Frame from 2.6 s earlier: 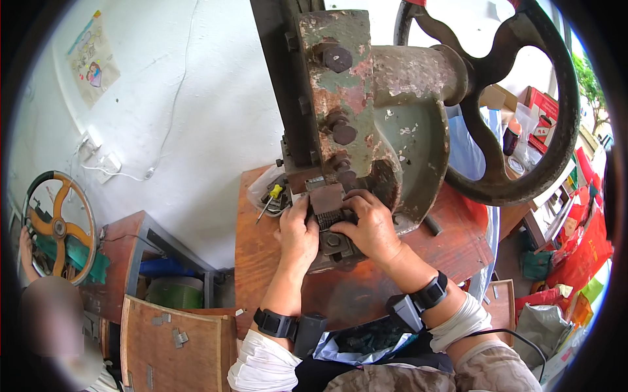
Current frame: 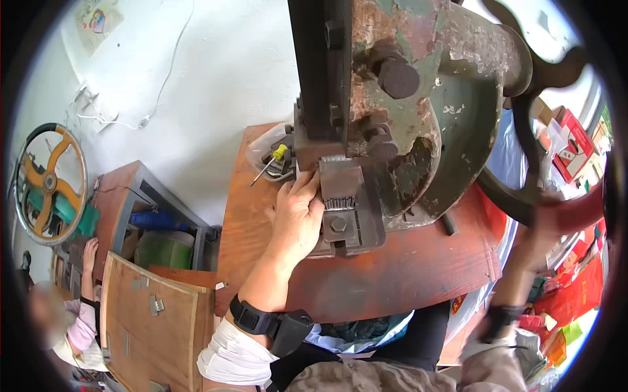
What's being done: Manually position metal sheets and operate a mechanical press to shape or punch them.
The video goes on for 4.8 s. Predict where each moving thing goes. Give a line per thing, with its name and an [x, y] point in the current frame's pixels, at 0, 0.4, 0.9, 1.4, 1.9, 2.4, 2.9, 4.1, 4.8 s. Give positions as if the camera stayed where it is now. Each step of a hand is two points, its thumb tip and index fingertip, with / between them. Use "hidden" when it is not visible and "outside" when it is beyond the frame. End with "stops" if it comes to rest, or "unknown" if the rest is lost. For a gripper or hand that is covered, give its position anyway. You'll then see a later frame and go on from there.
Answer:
large dark press handwheel: [535, 78] [539, 75] [545, 70] [553, 64] [536, 64] stops
stack of metal link strips: [339, 202] [322, 196] [316, 192] [260, 258] [322, 281] [273, 305] [278, 337] hidden hidden
left hand: [319, 200]/[325, 174] [330, 211]/[331, 177] [329, 192]/[309, 175] [265, 271]/[255, 255] [323, 303]/[309, 268] [243, 287]/[281, 286] [249, 319]/[290, 323] [153, 391]/[139, 382] outside/[161, 388]

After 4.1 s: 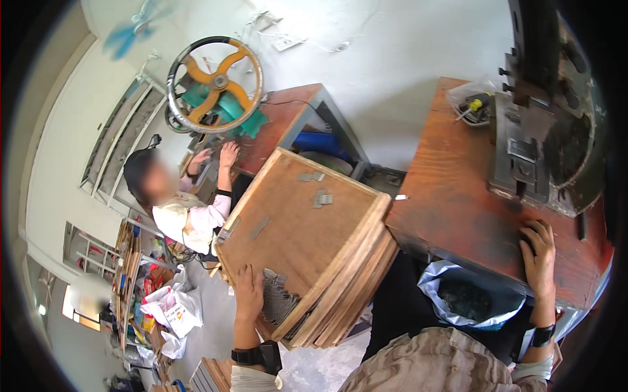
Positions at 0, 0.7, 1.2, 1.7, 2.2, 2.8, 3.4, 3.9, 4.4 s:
stack of metal link strips: [272, 285] [270, 285] [260, 274] [460, 233] [493, 235] [492, 232] [501, 142] [506, 148] [514, 153]
left hand: [261, 276]/[250, 264] [271, 296]/[268, 278] [265, 285]/[255, 269] [450, 250]/[454, 218] [483, 249]/[493, 212] [482, 247]/[493, 213] [506, 149]/[495, 129] [511, 154]/[504, 133] [496, 143]/[502, 126]
right hand: [526, 245]/[527, 232] [530, 240]/[530, 229] [530, 242]/[531, 230] [514, 247]/[520, 232] [482, 262]/[514, 217] [492, 248]/[503, 210] [498, 250]/[503, 228] [521, 232]/[527, 216] [513, 163]/[533, 144]

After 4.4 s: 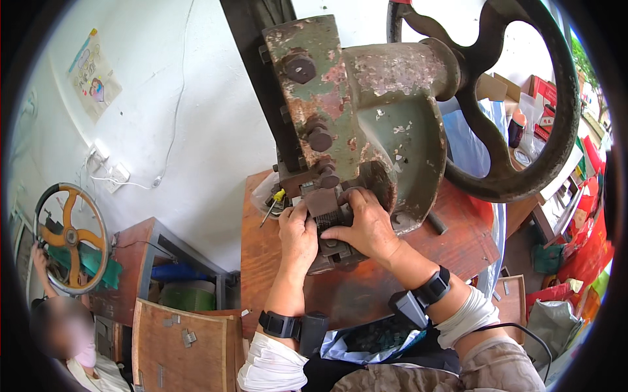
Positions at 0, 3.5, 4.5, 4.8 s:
stack of metal link strips: [329, 220] [312, 303] [303, 336] [342, 346]
left hand: [308, 220]/[308, 201] [320, 314]/[301, 297] [271, 324]/[311, 327] [320, 333]/[354, 339]
right hand: [328, 232]/[343, 201] [475, 263]/[468, 256] [369, 291]/[368, 274] [372, 288]/[371, 272]

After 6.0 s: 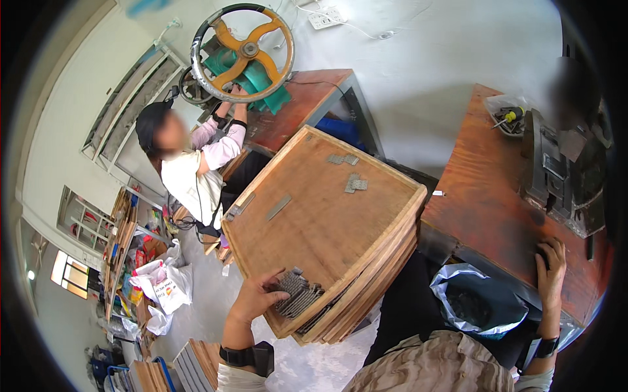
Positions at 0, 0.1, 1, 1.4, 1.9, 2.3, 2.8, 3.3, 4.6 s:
stack of metal link strips: [290, 287] [291, 287] [303, 241] [515, 245] [509, 245] [499, 209] [543, 158] [543, 167] [543, 169]
left hand: [289, 296]/[287, 278] [289, 300]/[286, 281] [312, 261]/[301, 235] [505, 257]/[516, 231] [503, 255]/[513, 226] [499, 223]/[497, 194] [554, 163]/[549, 146] [531, 152]/[538, 140] [527, 155]/[538, 142]
right hand: [542, 258]/[544, 248] [541, 258]/[544, 249] [532, 259]/[536, 248] [515, 276]/[540, 226] [498, 268]/[523, 223] [523, 257]/[534, 236] [519, 258]/[529, 239] [550, 177]/[563, 172] [538, 186]/[562, 155]

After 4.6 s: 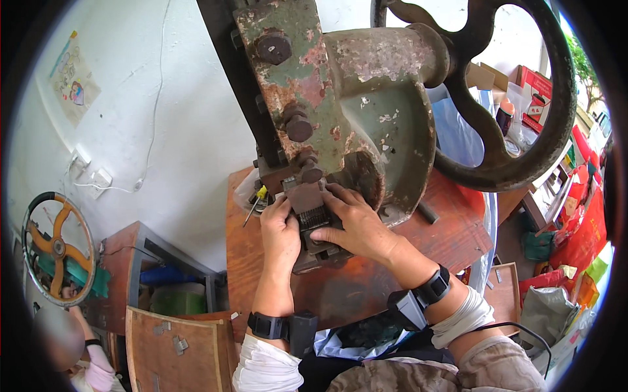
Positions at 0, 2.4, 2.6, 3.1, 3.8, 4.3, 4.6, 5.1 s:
large dark press handwheel: [463, 54] hidden hidden [442, 55] [457, 64] [457, 64] hidden hidden
stack of metal link strips: [314, 218] [314, 213] [285, 208] [273, 299] [287, 330] [360, 339] hidden hidden
left hand: [292, 217]/[296, 197] [333, 211]/[309, 195] [306, 213]/[295, 204] [279, 309]/[264, 294] [260, 321]/[298, 315] [360, 332]/[361, 334] [290, 386]/[270, 376] outside

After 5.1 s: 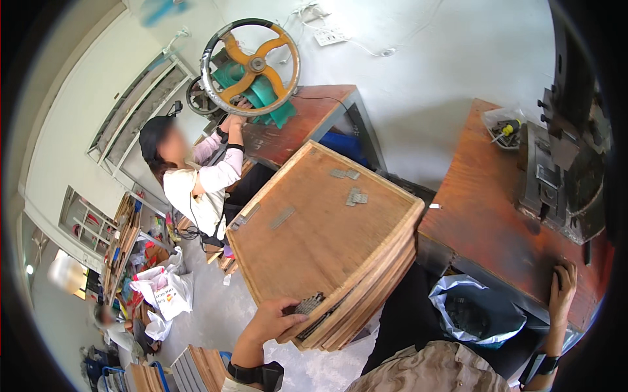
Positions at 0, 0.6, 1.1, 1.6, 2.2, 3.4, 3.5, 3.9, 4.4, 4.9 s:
stack of metal link strips: [308, 305] [307, 312] [307, 312] [302, 316] [300, 317] [302, 322] [311, 322] [317, 309] [305, 311] [302, 302]
metal link strip: [250, 212] [250, 212] [257, 227] [258, 234] hidden hidden hidden hidden hidden hidden
short metal link piece: [239, 221] [239, 221] [239, 221] [239, 221] [239, 221] [302, 285] hidden hidden hidden hidden
left hand: [304, 315]/[298, 302] [270, 253]/[269, 250] [258, 238]/[252, 229] [260, 244]/[254, 237] [287, 310]/[294, 301] [296, 292]/[294, 289] [308, 306]/[306, 297] [312, 322]/[307, 304] [309, 334]/[300, 300] [307, 315]/[297, 290]
right hand: [559, 277]/[559, 270] [380, 252]/[368, 242] [355, 244]/[344, 237] [304, 312]/[307, 301] [309, 316]/[295, 303] [310, 319]/[307, 312] [314, 306]/[312, 302] [293, 223]/[293, 216] [318, 316]/[304, 302] [318, 305]/[302, 290]

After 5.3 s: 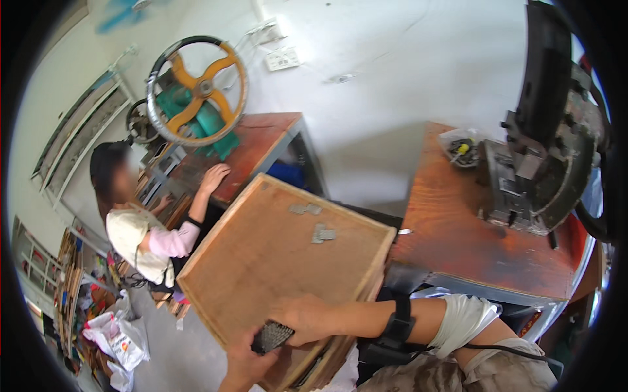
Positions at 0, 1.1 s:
stack of metal link strips: [272, 336] [465, 251]
left hand: [279, 350]/[262, 329] [462, 265]/[469, 234]
right hand: [288, 339]/[272, 320] [461, 277]/[479, 234]

